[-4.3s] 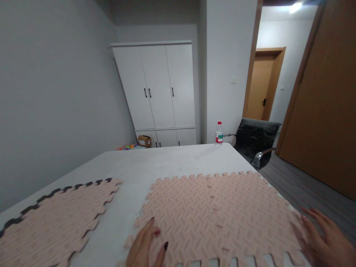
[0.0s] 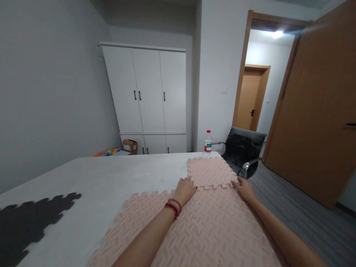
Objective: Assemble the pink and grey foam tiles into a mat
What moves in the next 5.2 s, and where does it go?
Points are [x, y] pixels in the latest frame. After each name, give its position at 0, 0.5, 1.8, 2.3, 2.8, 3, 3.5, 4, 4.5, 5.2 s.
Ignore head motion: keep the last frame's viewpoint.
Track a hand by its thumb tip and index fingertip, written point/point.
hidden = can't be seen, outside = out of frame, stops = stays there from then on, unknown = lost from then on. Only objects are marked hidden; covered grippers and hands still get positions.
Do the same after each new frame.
dark grey foam tile: [23, 222] [23, 222] [23, 222] [86, 186] [123, 163] [134, 157] [166, 176] stops
left hand: [196, 189]/[193, 185] [204, 192]/[208, 187] [186, 194]/[189, 183] unknown
right hand: [234, 181]/[236, 178] [227, 183]/[227, 179] [216, 186]/[229, 178] stops

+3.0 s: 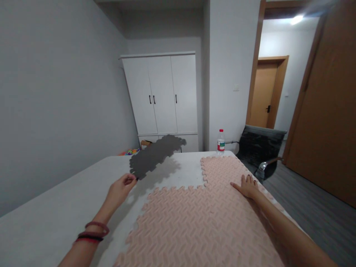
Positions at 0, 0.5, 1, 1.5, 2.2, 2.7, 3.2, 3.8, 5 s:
dark grey foam tile: [156, 154] [184, 172] [182, 171] [183, 171] [184, 172] [180, 171] stops
left hand: [136, 180]/[134, 180] [158, 188]/[158, 188] [161, 186]/[158, 185] [162, 186]/[161, 184] [165, 184]/[162, 184] [165, 184]/[162, 179] [170, 185]/[169, 175] unknown

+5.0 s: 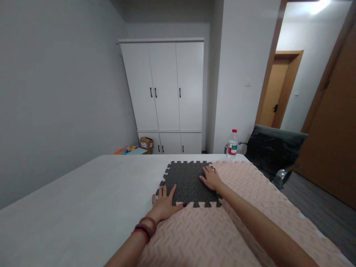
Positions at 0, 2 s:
right hand: [200, 176]/[203, 168] outside

